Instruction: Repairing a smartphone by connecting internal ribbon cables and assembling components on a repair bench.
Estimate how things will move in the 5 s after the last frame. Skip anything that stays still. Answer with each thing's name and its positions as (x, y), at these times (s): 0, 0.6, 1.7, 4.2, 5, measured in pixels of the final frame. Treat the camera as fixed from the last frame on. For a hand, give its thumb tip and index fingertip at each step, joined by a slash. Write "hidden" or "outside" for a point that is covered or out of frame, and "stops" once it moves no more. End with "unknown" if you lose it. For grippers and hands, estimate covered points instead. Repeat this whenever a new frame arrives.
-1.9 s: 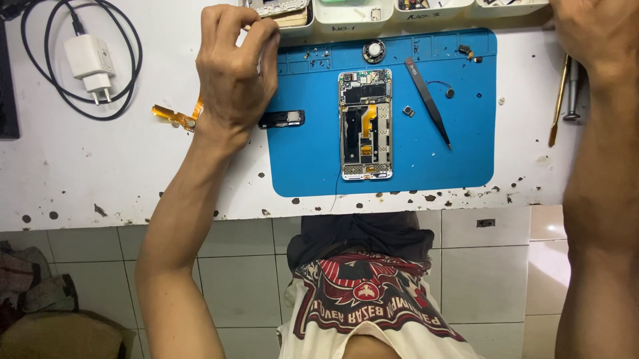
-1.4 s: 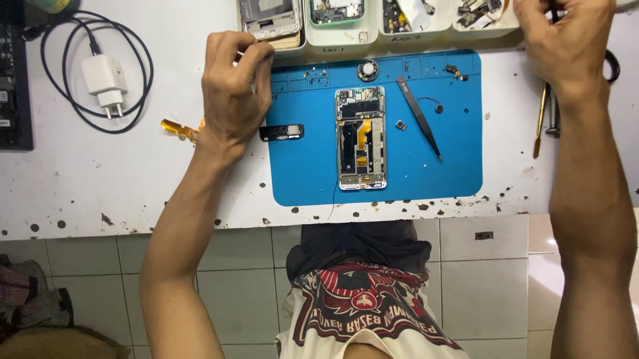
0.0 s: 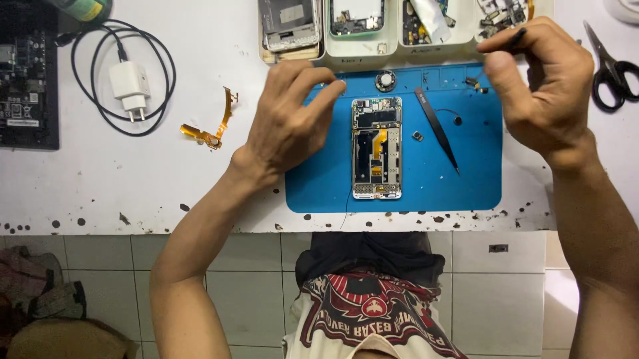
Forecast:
thin black precision screwdriver: (507, 43) (439, 72) (418, 79) (451, 55) (438, 65)
left hand: (329, 93)/(339, 83) (368, 105)/(385, 81) (376, 107)/(387, 83) (309, 54)/(308, 47) (368, 106)/(372, 78)
right hand: (493, 52)/(485, 48) (428, 76)/(434, 67) (412, 81)/(417, 73) (468, 52)/(453, 47) (435, 71)/(423, 62)

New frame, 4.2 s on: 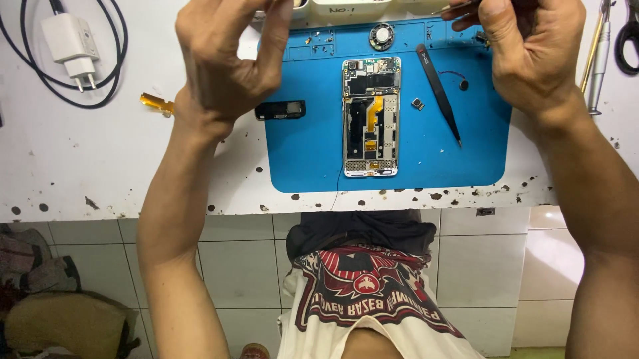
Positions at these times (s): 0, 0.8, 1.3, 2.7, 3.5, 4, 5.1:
thin black precision screwdriver: (465, 6) (448, 20) (438, 26) (442, 23) (441, 32) stops
left hand: (288, 5)/outside (362, 72)/(367, 37) (357, 70)/(377, 37) (360, 71)/(376, 38) (349, 58)/(362, 48) (327, 69)/(358, 66) (323, 57)/(347, 51)
right hand: (487, 3)/outside (445, 27)/(430, 16) (427, 31)/(419, 23) (436, 28)/(427, 24) (438, 32)/(430, 26) (437, 27)/(430, 28) (437, 28)/(435, 21)

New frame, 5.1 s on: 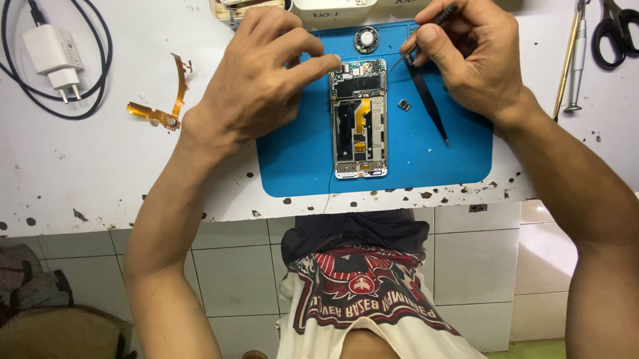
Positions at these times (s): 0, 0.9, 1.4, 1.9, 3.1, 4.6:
thin black precision screwdriver: (425, 36) (429, 35) (428, 40) (427, 42) (421, 46) (386, 31)
left hand: (310, 61)/(333, 56) (320, 93)/(332, 89) (306, 74)/(315, 71) (316, 85)/(321, 75) (330, 99)/(337, 84) (316, 90)/(332, 84)
right hand: (420, 30)/(418, 23) (424, 29)/(427, 23) (427, 29)/(428, 24) (424, 30)/(427, 22) (414, 36)/(420, 30) (384, 19)/(379, 26)

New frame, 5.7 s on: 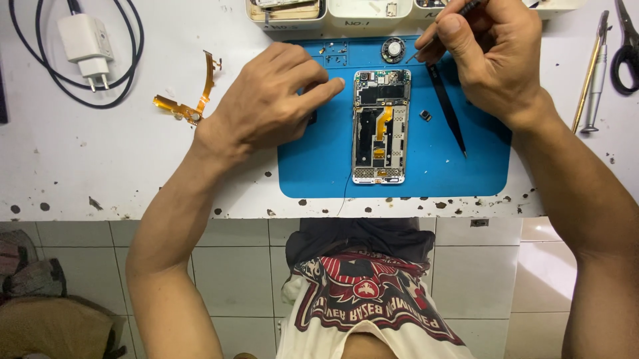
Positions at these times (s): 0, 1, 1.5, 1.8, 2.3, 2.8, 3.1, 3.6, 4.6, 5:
thin black precision screwdriver: (442, 32) (447, 33) (450, 33) (428, 55) (432, 54) (465, 20) (478, 5) (427, 56) (475, 12) (465, 20)
left hand: (320, 83)/(338, 82) (226, 26)/(220, 10) (329, 95)/(331, 102) (339, 101)/(331, 106) (375, 138)/(375, 138) (407, 250)/(400, 237) (338, 193)/(340, 180) (352, 135)/(355, 127) (356, 109)/(389, 63) (347, 104)/(386, 72)

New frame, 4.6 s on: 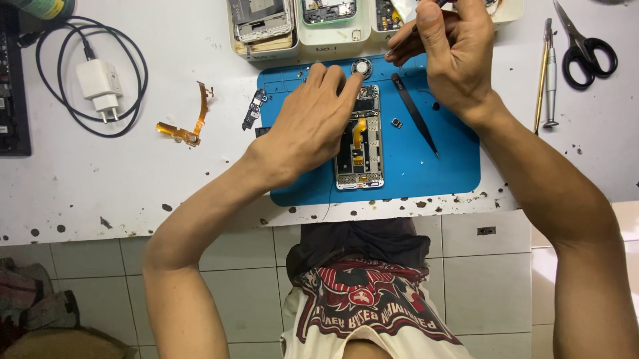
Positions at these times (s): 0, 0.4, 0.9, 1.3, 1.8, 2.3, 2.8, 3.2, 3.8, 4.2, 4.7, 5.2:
opened white smartphone: (358, 138) (358, 138) (360, 136) (366, 138) (335, 108) (296, 108) (336, 134) (351, 138) stops
thin black precision screwdriver: (415, 29) (408, 36) (409, 34) (402, 43) (399, 45) (400, 45) (402, 44) (399, 47) (385, 56) (380, 65) (378, 68) (383, 61)
left hand: (334, 120)/(358, 78) (325, 116)/(355, 85) (350, 116)/(352, 74) (357, 118)/(359, 92) (318, 82)/(323, 45) (300, 77)/(335, 51) (338, 93)/(333, 74) (350, 106)/(342, 87) (348, 122)/(334, 93) (350, 120)/(329, 97) (353, 119)/(327, 99) (253, 40)/(253, 44)
right hand: (423, 16)/(413, 2) (408, 25)/(404, 21) (410, 25)/(402, 20) (408, 28)/(398, 12) (408, 28)/(398, 5) (406, 30)/(397, 7) (407, 28)/(393, 33) (401, 35)/(390, 32) (379, 57)/(381, 47) (373, 67)/(374, 57) (371, 71)/(372, 59) (377, 61)/(377, 51)

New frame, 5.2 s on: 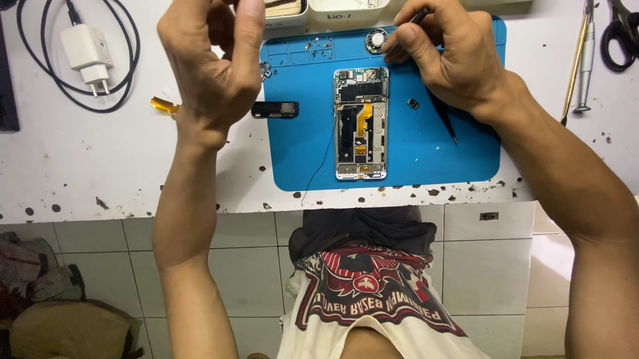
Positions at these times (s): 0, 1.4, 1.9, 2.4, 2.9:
left hand: (258, 3)/(259, 8) (366, 75)/(364, 64) (366, 77)/(364, 66) (356, 70)/(357, 52) (290, 17)/outside
right hand: (399, 33)/(399, 21) (397, 39)/(390, 30) (397, 38)/(393, 30) (409, 27)/(401, 20) (388, 40)/(389, 34)

